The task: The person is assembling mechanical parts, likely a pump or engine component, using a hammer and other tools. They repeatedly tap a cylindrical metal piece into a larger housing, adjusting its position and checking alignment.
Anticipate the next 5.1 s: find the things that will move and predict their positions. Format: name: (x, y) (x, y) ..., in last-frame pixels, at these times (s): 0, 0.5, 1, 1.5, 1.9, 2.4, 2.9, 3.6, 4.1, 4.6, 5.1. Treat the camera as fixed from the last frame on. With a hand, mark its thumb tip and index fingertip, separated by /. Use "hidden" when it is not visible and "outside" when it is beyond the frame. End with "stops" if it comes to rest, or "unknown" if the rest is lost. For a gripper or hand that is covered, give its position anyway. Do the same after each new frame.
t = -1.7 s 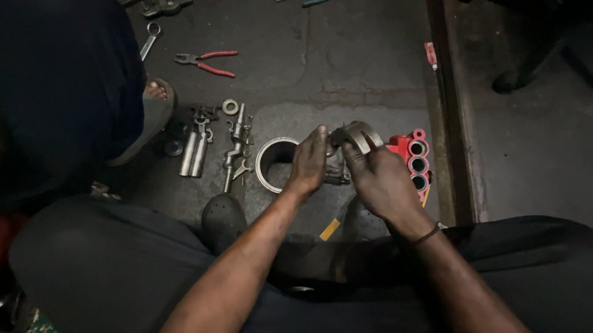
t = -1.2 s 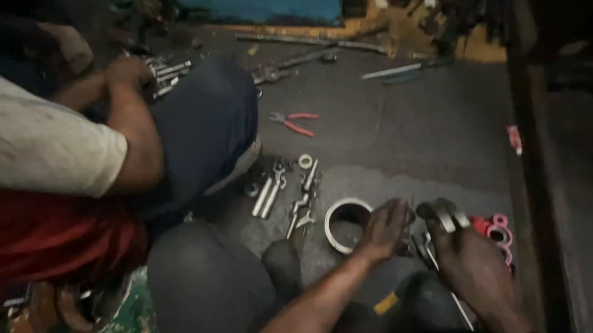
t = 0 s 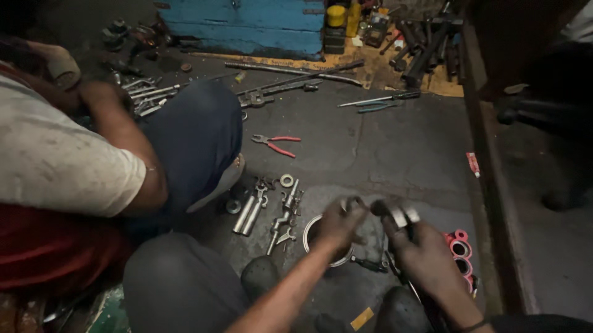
claw hammer: (406, 239) (411, 225) (394, 191) (372, 170) (377, 169) (397, 184) (425, 206) (400, 234) (397, 229) (410, 215) (435, 212)
steel cylindrical plunger: (350, 211) (312, 176) (328, 170) (340, 170) (339, 162) (348, 163) (358, 172) (323, 237) (329, 236) (342, 244) (342, 244)
black rubber seal ring: (351, 204) (316, 159) (330, 162) (340, 146) (324, 138) (328, 138) (313, 151) (331, 150) (333, 159) (384, 167) (397, 184)
left hand: (361, 205)/(360, 201) (329, 152)/(329, 157) (341, 150)/(338, 175) (342, 131)/(351, 158) (321, 125)/(341, 144) (329, 123)/(334, 126) (311, 142)/(319, 151) (328, 148)/(328, 153) (327, 151)/(327, 160) (385, 188)/(374, 174) (404, 206)/(386, 189)
right hand: (388, 221)/(395, 229) (391, 178)/(391, 179) (384, 171)/(377, 171) (365, 172)/(362, 162) (354, 191)/(353, 178) (359, 190)/(366, 175) (375, 199)/(384, 195) (340, 241)/(349, 247) (349, 236)/(354, 235) (399, 179)/(406, 156) (401, 181)/(403, 185)

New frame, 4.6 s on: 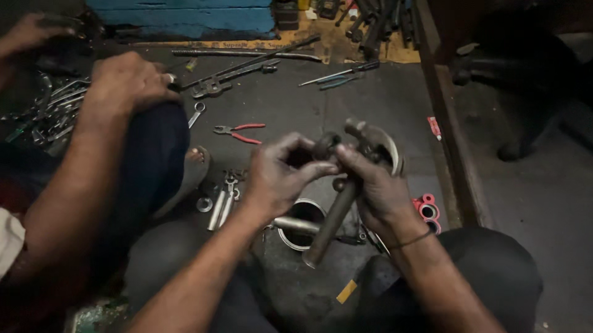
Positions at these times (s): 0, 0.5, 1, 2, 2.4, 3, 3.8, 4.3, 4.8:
claw hammer: (350, 190) (373, 184) (357, 177) (235, 234) (318, 247) (289, 249) stops
steel cylindrical plunger: (300, 227) (300, 227) (300, 227) (300, 227) (300, 227) (300, 227) (324, 196) (318, 218) (296, 225)
black rubber seal ring: (327, 146) (341, 161) (328, 157) (256, 159) (245, 161) (248, 162) (243, 181) (273, 185) (281, 201)
left hand: (330, 166)/(318, 154) (348, 182)/(330, 167) (331, 173)/(322, 159) (246, 163)/(252, 162) (238, 165)/(244, 166) (242, 160)/(247, 167) (239, 155)/(242, 173) (262, 161)/(280, 191) (274, 171)/(293, 198)
right hand: (342, 155)/(348, 132) (344, 158)/(349, 161) (334, 161)/(348, 152) (345, 207)/(358, 199) (348, 232)/(359, 229) (347, 231)/(343, 235) (341, 193)/(335, 192) (337, 216)/(333, 200) (298, 237)/(299, 215)

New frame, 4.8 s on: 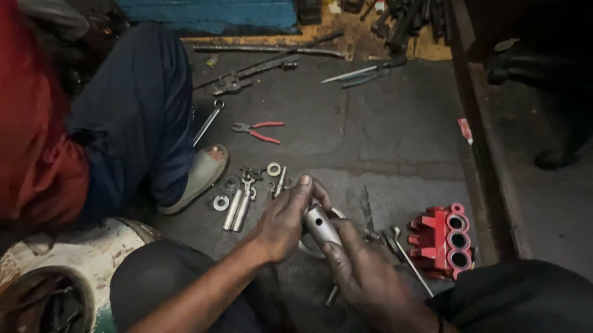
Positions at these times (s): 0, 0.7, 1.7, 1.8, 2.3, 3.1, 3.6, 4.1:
steel cylindrical plunger: (326, 236) (325, 235) (379, 218) (393, 206) (351, 201) (329, 220) (326, 250) (326, 252)
black rubber seal ring: (310, 209) (316, 220) (284, 177) (283, 172) (279, 173) (314, 199) (308, 217) (308, 229)
left hand: (304, 176)/(322, 205) (319, 190)/(327, 215) (275, 161)/(298, 162) (273, 155)/(295, 170) (262, 154)/(294, 168) (341, 202)/(320, 204) (325, 216)/(317, 216) (344, 244)/(324, 233)
right hand: (328, 249)/(328, 223) (339, 264)/(345, 240) (361, 229)/(374, 207) (369, 220)/(380, 211) (356, 252)/(373, 243) (327, 252)/(347, 209) (315, 279)/(305, 239) (327, 297)/(320, 276)

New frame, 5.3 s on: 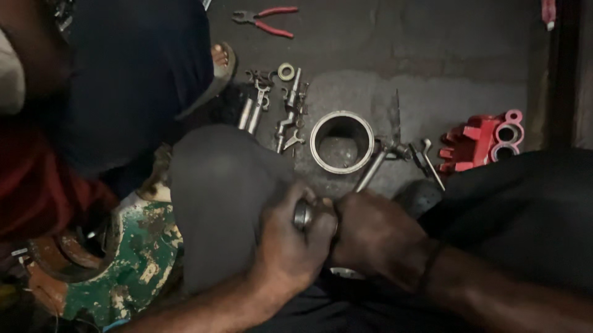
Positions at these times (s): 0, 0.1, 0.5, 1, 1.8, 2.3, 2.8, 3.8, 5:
steel cylindrical plunger: (326, 220) (327, 218) (333, 211) (344, 211) (353, 211) (358, 224) (356, 221) (347, 222) (388, 152)
black rubber seal ring: (302, 215) (303, 212) (306, 205) (316, 201) (335, 212) (341, 220) (343, 217) (340, 215) (390, 150)
left hand: (326, 205)/(318, 208) (326, 207)/(319, 205) (324, 199)/(321, 199) (333, 191)/(328, 192) (333, 169)/(347, 221) (347, 186)/(357, 222) (331, 168)/(369, 208) (333, 160)/(370, 202) (362, 132)/(409, 143)
right hand: (332, 247)/(342, 234) (332, 242)/(340, 230) (341, 236)/(342, 222) (362, 239)/(367, 230) (379, 230)/(386, 225) (372, 243)/(385, 234) (373, 241)/(384, 223) (342, 238)/(356, 205) (384, 182)/(406, 133)

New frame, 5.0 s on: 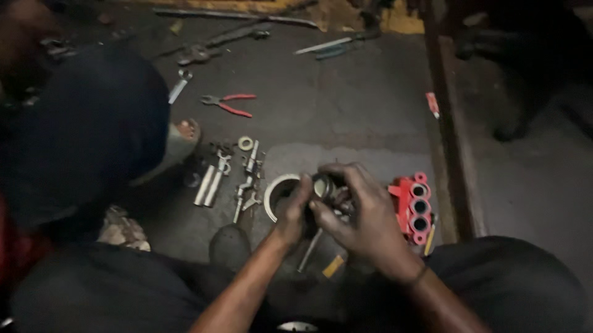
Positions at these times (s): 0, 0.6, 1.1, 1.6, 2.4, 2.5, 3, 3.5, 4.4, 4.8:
steel cylindrical plunger: (321, 189) (328, 193) (327, 197) (329, 194) (332, 195) (333, 193) (333, 194) (337, 195) (351, 188) (330, 198)
black rubber seal ring: (322, 187) (328, 192) (327, 196) (329, 192) (332, 191) (333, 190) (334, 192) (338, 193) (353, 186) (346, 214)
left hand: (303, 177)/(338, 185) (313, 167)/(347, 181) (317, 172)/(331, 184) (329, 201)/(341, 183) (327, 190)/(339, 183) (328, 187)/(338, 183) (318, 179)/(336, 188) (327, 178)/(337, 194) (361, 194)/(348, 184) (346, 225)/(343, 224)
right hand: (317, 206)/(326, 171) (327, 204)/(336, 178) (336, 191)/(339, 182) (338, 189)/(344, 185) (335, 194)/(334, 180) (336, 191)/(335, 179) (338, 193)/(340, 179) (344, 189)/(340, 180) (361, 182)/(353, 184) (354, 221)/(357, 224)

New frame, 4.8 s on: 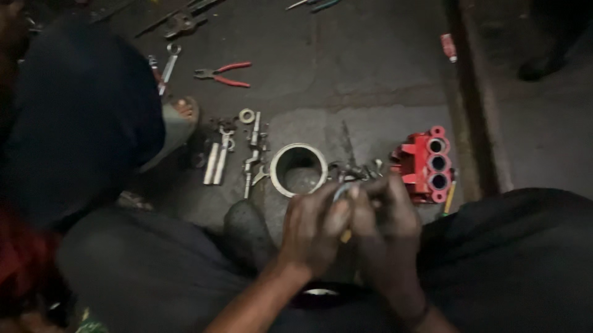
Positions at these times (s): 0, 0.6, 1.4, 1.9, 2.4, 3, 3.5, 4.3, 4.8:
steel cylindrical plunger: (332, 174) (254, 213) (248, 179) (254, 177) (261, 186) (263, 189) (261, 197) (258, 210) (251, 190)
black rubber seal ring: (347, 192) (255, 208) (242, 180) (251, 176) (265, 178) (263, 189) (259, 198) (254, 212) (244, 191)
left hand: (344, 206)/(345, 203) (230, 213)/(276, 176) (213, 171)/(266, 176) (209, 170)/(277, 173) (237, 166)/(262, 192) (217, 187)/(283, 166) (267, 209)/(290, 195) (241, 195)/(275, 202) (228, 182)/(269, 187)
right hand: (357, 199)/(360, 202) (276, 193)/(271, 180) (230, 222)/(242, 152) (257, 205)/(253, 146) (259, 220)/(255, 143) (259, 227)/(251, 161) (264, 238)/(252, 178) (231, 229)/(242, 171) (217, 212)/(234, 160)

